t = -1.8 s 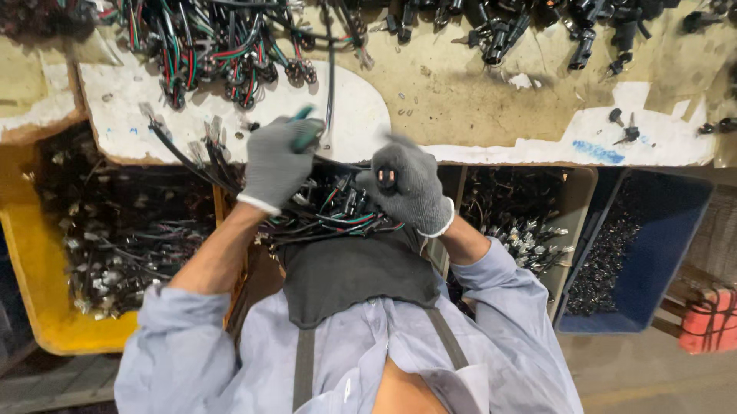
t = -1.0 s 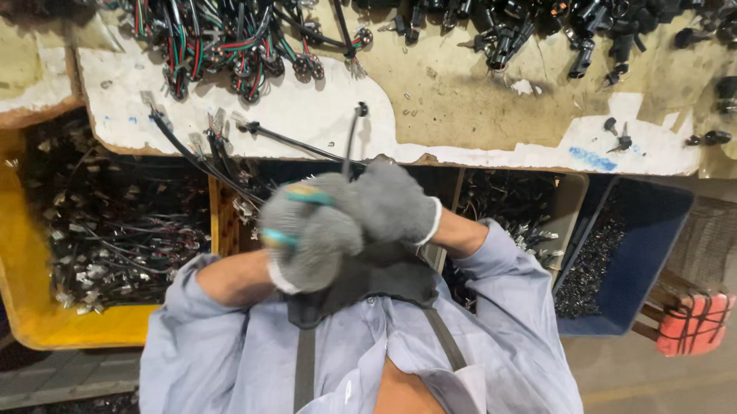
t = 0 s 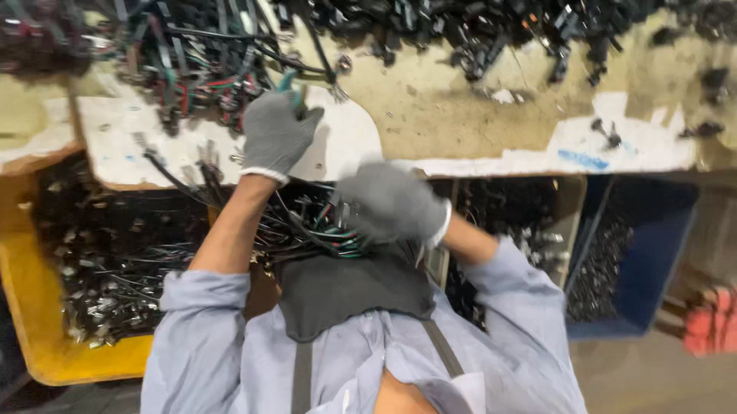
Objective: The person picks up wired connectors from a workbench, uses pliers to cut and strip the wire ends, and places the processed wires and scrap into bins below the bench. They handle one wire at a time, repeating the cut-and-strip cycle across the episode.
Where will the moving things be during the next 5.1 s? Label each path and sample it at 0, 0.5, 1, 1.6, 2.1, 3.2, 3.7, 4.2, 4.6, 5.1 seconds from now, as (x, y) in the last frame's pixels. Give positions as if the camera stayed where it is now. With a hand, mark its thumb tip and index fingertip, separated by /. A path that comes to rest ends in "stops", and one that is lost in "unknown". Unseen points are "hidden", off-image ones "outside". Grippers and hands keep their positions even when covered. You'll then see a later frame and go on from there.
teal and yellow handled pliers: (291, 92) (298, 137) (316, 136) (304, 154) (342, 311) hidden hidden (268, 46) (299, 146) (306, 139)
black ignition switch: hidden hidden (423, 89) (354, 184) (333, 234) (355, 216) hidden hidden hidden hidden
black cable with colored wires: hidden (308, 90) (312, 85) (324, 118) (289, 169) (303, 167) (314, 188) hidden hidden hidden
bundle of black cables: (201, 63) (201, 63) (201, 63) (201, 63) (201, 63) (178, 74) (238, 74) (309, 75) (275, 66) (275, 66)
left hand: (322, 118)/(303, 115) (310, 149)/(306, 144) (329, 155)/(321, 134) (336, 176)/(340, 148) (363, 316)/(376, 292) (277, 41)/(237, 28) unknown

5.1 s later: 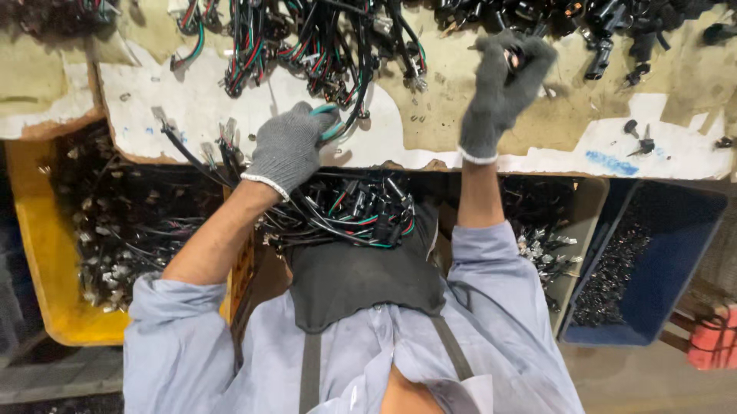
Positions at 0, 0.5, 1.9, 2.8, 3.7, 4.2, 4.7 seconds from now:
teal and yellow handled pliers: (327, 121) (332, 151) (310, 70) (311, 113) (318, 285) (351, 80) (331, 104)
black ignition switch: (512, 58) (386, 190) hidden hidden hidden hidden hidden
black cable with colored wires: (364, 75) (394, 122) hidden hidden hidden hidden hidden
black ignition switch: hidden hidden (377, 106) (366, 155) (361, 184) (358, 199) hidden
black cable with colored wires: hidden hidden hidden (360, 66) (337, 132) (311, 202) hidden
left hand: (340, 155)/(331, 126) (361, 176)/(365, 146) (333, 78)/(320, 80) (325, 129)/(326, 109) (383, 280)/(379, 260) (356, 101)/(340, 90) (341, 118)/(331, 99)
right hand: (488, 48)/(505, 43) (360, 210)/(378, 177) (370, 102)/(370, 91) (353, 152)/(362, 140) (348, 230)/(365, 216) (362, 206)/(357, 183) outside

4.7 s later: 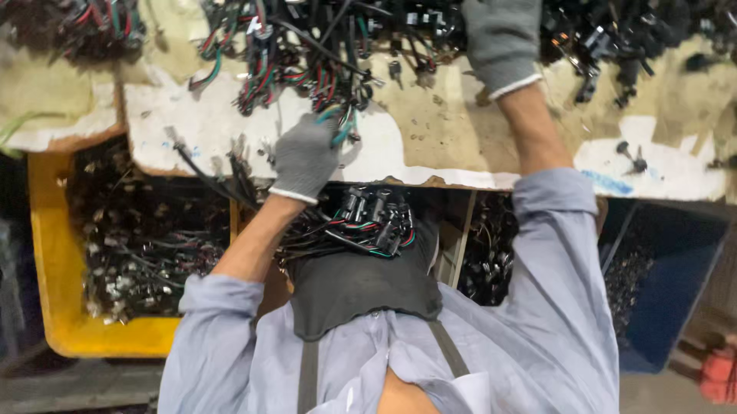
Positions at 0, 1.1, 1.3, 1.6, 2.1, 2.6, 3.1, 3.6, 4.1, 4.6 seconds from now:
teal and yellow handled pliers: (335, 124) (303, 120) (325, 162) (309, 157) (350, 128) (335, 130) (292, 135) (301, 176) (430, 205) (377, 138)
black ignition switch: hidden (401, 179) (384, 193) (437, 168) (388, 131) (439, 68) (395, 178) (382, 197) hidden hidden
black cable with colored wires: hidden (343, 88) (360, 91) (360, 91) (367, 81) (409, 80) (409, 80) (409, 80) (409, 80) (397, 95)
black cable with colored wires: hidden hidden hidden hidden hidden hidden (348, 110) (370, 129) (291, 183) hidden
left hand: (344, 137)/(335, 119) (334, 142)/(336, 120) (351, 182)/(357, 160) (337, 158)/(327, 146) (362, 145)/(345, 139) (340, 148)/(332, 134) (332, 171)/(335, 145) (335, 194)/(343, 175) (447, 229)/(428, 209) (387, 147)/(383, 144)
right hand: (475, 14)/(474, 7) (373, 185)/(392, 168) (359, 216)/(380, 181) (409, 172)/(428, 162) (377, 129)/(392, 118) (417, 64)/(426, 66) (366, 187)/(386, 166) (351, 219)/(370, 194) (354, 257)/(352, 231) (489, 85)/(521, 96)

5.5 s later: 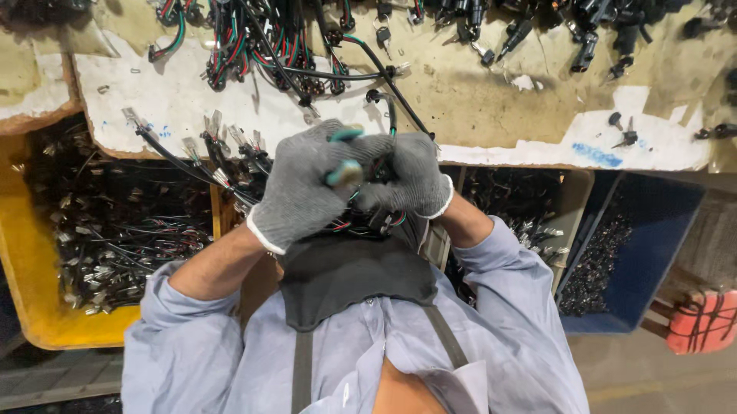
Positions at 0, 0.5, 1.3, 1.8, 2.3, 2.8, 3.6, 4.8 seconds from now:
teal and yellow handled pliers: (344, 156) (367, 329) (326, 147) (335, 126) (326, 117) (348, 140) (384, 346) (309, 105)
black cable with colored wires: (389, 113) (322, 174) hidden hidden hidden hidden hidden hidden
black ignition switch: (380, 173) (342, 222) hidden hidden hidden hidden hidden hidden
black cable with colored wires: (394, 86) (394, 86) (380, 96) (383, 76) (383, 73) (400, 114) (351, 168) hidden
black ignition switch: hidden hidden hidden hidden (438, 113) (385, 182) (354, 227) hidden
left hand: (361, 166)/(363, 155) (372, 260)/(375, 249) (318, 153)/(319, 146) (324, 135)/(339, 121) (332, 139)/(332, 119) (373, 172)/(383, 144) (375, 309)/(391, 279) (318, 104)/(307, 100)
right hand: (356, 203)/(359, 146) (352, 242)/(355, 220) (442, 56)/(464, 26) (469, 22)/(485, 2) (404, 121)/(428, 107) (370, 206)/(370, 147) (356, 232)/(357, 213) unknown

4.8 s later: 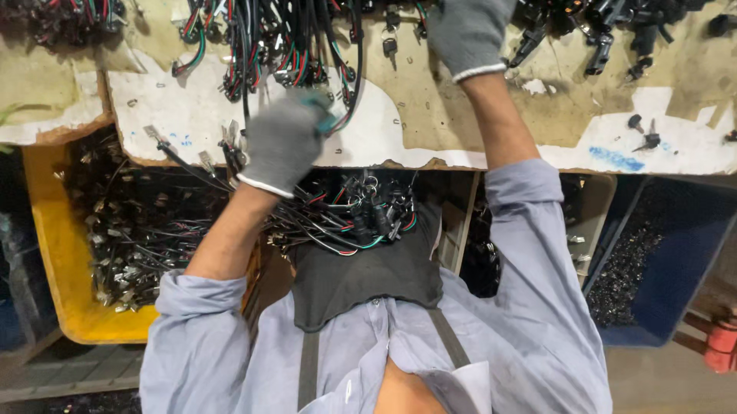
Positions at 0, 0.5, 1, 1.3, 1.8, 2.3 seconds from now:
teal and yellow handled pliers: (321, 113) (349, 143) (335, 141) (323, 127) (352, 159) (317, 231)
black cable with colored wires: (359, 63) (369, 74) (365, 76) (365, 75) (403, 131) (363, 152)
black ignition switch: hidden (503, 49) (417, 166) (404, 171) (389, 192) hidden
left hand: (330, 111)/(319, 108) (351, 151)/(347, 147) (317, 149)/(337, 141) (332, 144)/(331, 132) (374, 186)/(385, 161) (370, 227)/(381, 220)

